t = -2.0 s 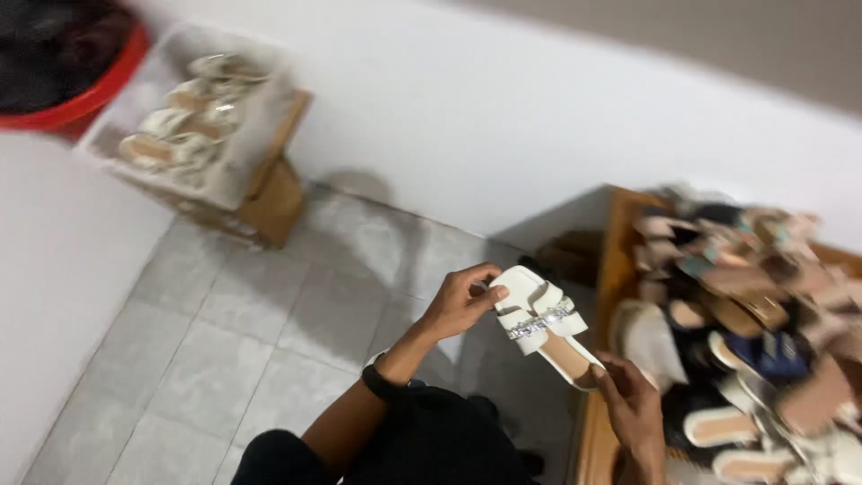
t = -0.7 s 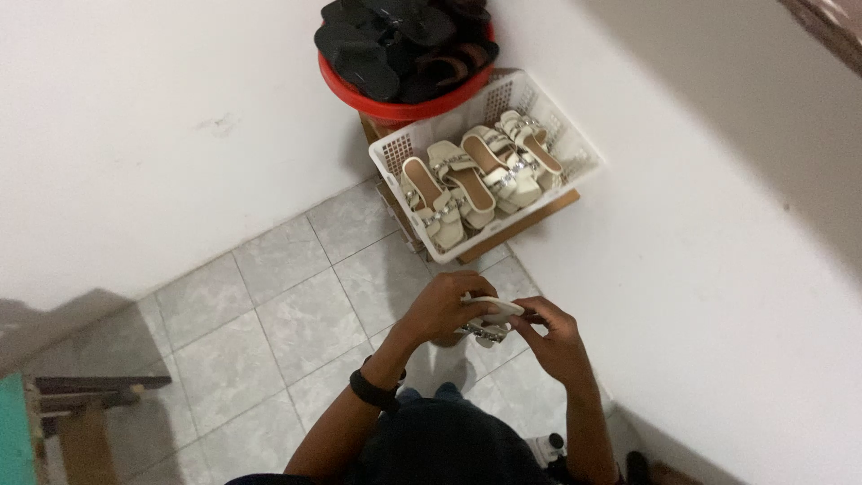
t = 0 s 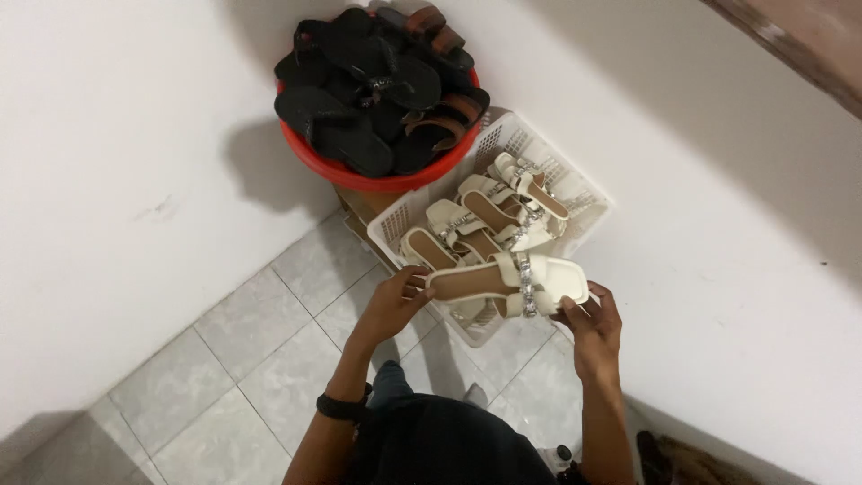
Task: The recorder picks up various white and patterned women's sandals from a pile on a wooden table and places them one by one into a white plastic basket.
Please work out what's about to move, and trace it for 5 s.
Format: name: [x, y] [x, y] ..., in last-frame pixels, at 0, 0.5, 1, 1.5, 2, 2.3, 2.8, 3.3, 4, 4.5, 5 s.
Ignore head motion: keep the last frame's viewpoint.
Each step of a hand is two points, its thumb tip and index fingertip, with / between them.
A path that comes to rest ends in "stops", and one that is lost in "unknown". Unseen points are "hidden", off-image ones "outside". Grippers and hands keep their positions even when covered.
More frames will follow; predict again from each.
white rhinestone slide sandal: [506, 283] [498, 215] [559, 171] [594, 120] hidden hidden hidden hidden [670, 331] hidden hidden
left hand: [432, 290]/[428, 273] [434, 221]/[437, 205] [486, 168]/[492, 157] [552, 116]/[552, 97] [529, 146]/[526, 139] [530, 146]/[528, 140] [535, 151]/[535, 146] [544, 184]/[547, 190] outside outside outside
right hand: [568, 300]/[577, 283] [554, 268]/[575, 257] [590, 241]/[609, 234] [617, 179]/[635, 183] [610, 180]/[616, 183] [614, 181]/[615, 186] [620, 202]/[613, 207] [621, 271]/[618, 270] outside outside outside

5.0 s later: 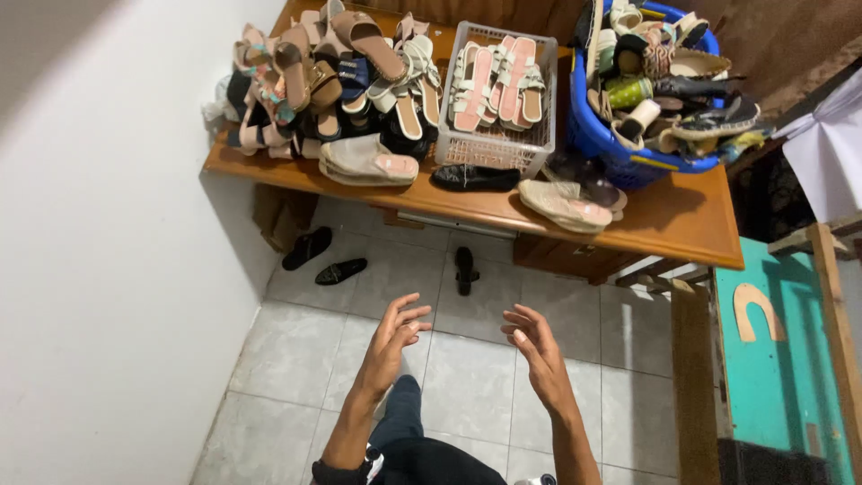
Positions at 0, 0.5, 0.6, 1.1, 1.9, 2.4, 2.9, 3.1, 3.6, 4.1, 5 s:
white rhinestone slide sandal: [474, 88] [474, 88] [474, 88] [474, 88] [477, 103] [478, 119] [497, 111] [502, 94] [467, 122] [400, 208] outside
left hand: [416, 322]/[417, 295] [444, 174]/[444, 161] [445, 162]/[446, 150] [467, 90]/[468, 87] [482, 75]/[473, 83] [477, 101]/[463, 98] [493, 80]/[493, 80] [501, 62]/[502, 61] [433, 76]/[415, 72] [351, 206]/[342, 206] outside
right hand: [517, 333]/[514, 308] [537, 187]/[538, 176] [535, 171]/[536, 164] [530, 86]/[529, 82] [491, 99]/[493, 101] [489, 105]/[497, 99] [522, 70]/[509, 80] [517, 84]/[521, 77] [486, 99]/[481, 76] [419, 182]/[394, 168] outside

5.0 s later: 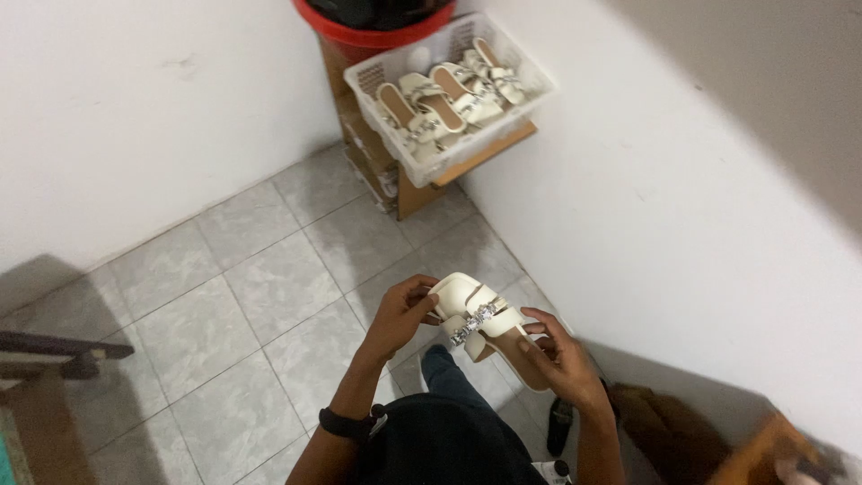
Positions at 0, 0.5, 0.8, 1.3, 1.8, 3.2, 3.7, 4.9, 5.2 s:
white rhinestone slide sandal: [488, 327] [410, 178] [402, 123] [383, 61] [385, 69] [387, 87] [384, 91] [399, 82] hidden
left hand: [437, 298]/[444, 288] [362, 175]/[369, 170] [356, 124]/[362, 123] [350, 60]/[355, 55] [361, 63]/[366, 62] [372, 112]/[383, 106] [367, 109]/[379, 105] [453, 158]/[482, 156] [506, 308]/[540, 313]
right hand: [521, 343]/[524, 311] [460, 205]/[461, 193] [454, 163]/[455, 155] [422, 111]/[435, 105] [409, 111]/[421, 108] [392, 125]/[404, 114] [392, 133]/[401, 129] [451, 234]/[497, 252] [461, 388]/[497, 414]

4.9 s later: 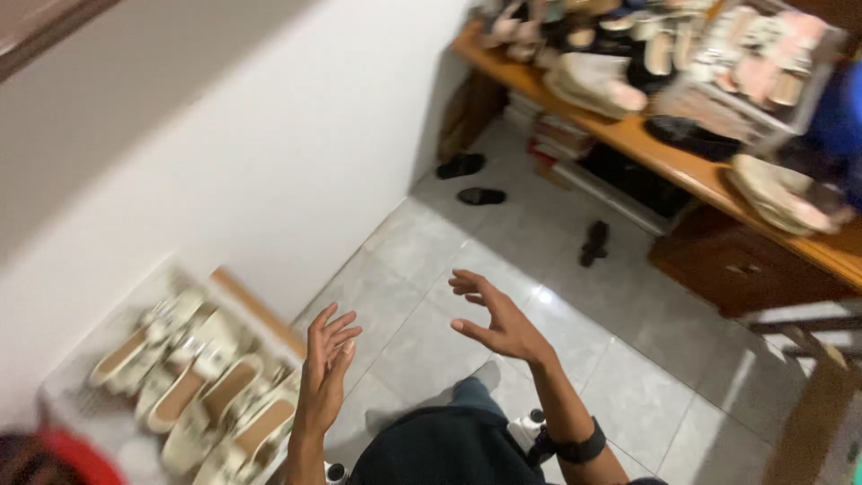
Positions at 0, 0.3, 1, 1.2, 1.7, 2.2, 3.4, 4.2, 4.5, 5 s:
white rhinestone slide sandal: [777, 54] [777, 54] [777, 54] [777, 54] [777, 54] [777, 54] [768, 43] [748, 28] [696, 49] [583, 147]
left hand: [348, 340]/[334, 304] [529, 254]/[516, 220] [725, 118]/[716, 100] [743, 73]/[734, 61] [766, 10]/[756, 5] outside outside outside [729, 13]/[723, 1] [608, 177]/[602, 164]
right hand: [452, 325]/[455, 271] [606, 287]/[610, 250] [780, 177]/[789, 162] [796, 131]/[805, 121] [827, 43]/[831, 39] outside/[853, 0] [803, 7]/[803, 6] outside outside [647, 61]/[633, 83]

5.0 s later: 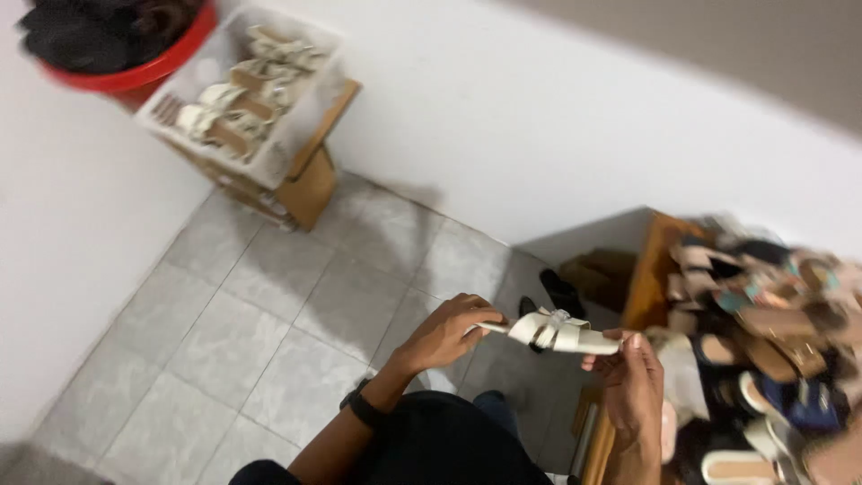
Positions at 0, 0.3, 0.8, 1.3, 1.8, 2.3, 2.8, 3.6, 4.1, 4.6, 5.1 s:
white rhinestone slide sandal: [552, 334] [400, 293] [307, 204] [235, 173] [129, 163] [122, 120] [148, 52] [179, 64] [160, 45] [187, 61] [178, 55]
left hand: [486, 330]/[499, 322] [356, 310]/[358, 292] [249, 245]/[258, 227] [181, 207]/[188, 201] [85, 197]/[85, 188] [77, 146]/[79, 139] [116, 65]/[117, 63] [168, 77]/[172, 68] [158, 65]/[166, 50] [179, 89]/[192, 75] [171, 82]/[189, 72]
right hand: [634, 335]/[609, 334] [471, 287]/[474, 263] [369, 184]/[367, 170] [297, 160]/[294, 148] [194, 154]/[196, 144] [183, 116]/[195, 103] [195, 64]/[215, 51] [205, 85]/[229, 76] [184, 73]/[197, 61] [197, 98]/[214, 78] [185, 80]/[210, 69]

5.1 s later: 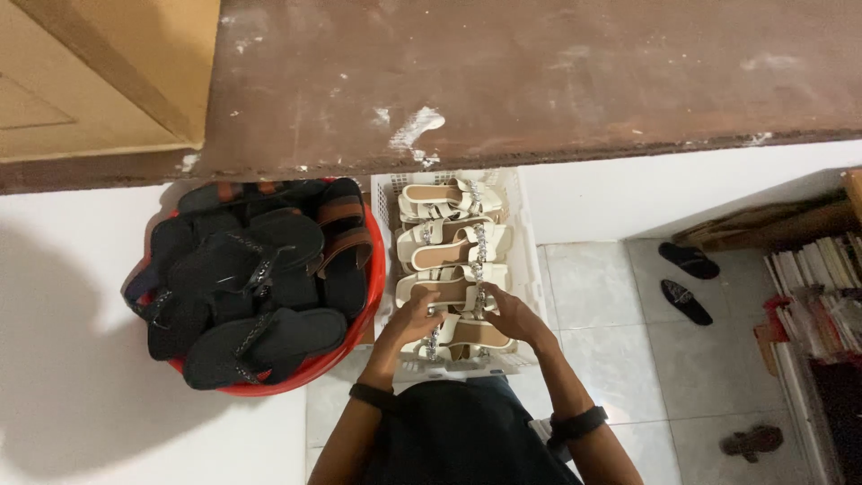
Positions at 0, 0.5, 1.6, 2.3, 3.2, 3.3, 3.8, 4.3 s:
white rhinestone slide sandal: [451, 290] [494, 286] hidden hidden hidden hidden hidden hidden
left hand: [442, 319]/[433, 292] [490, 311]/[482, 281] outside outside outside outside outside outside
right hand: [482, 314]/[483, 282] [575, 315]/[584, 287] outside outside outside outside outside outside

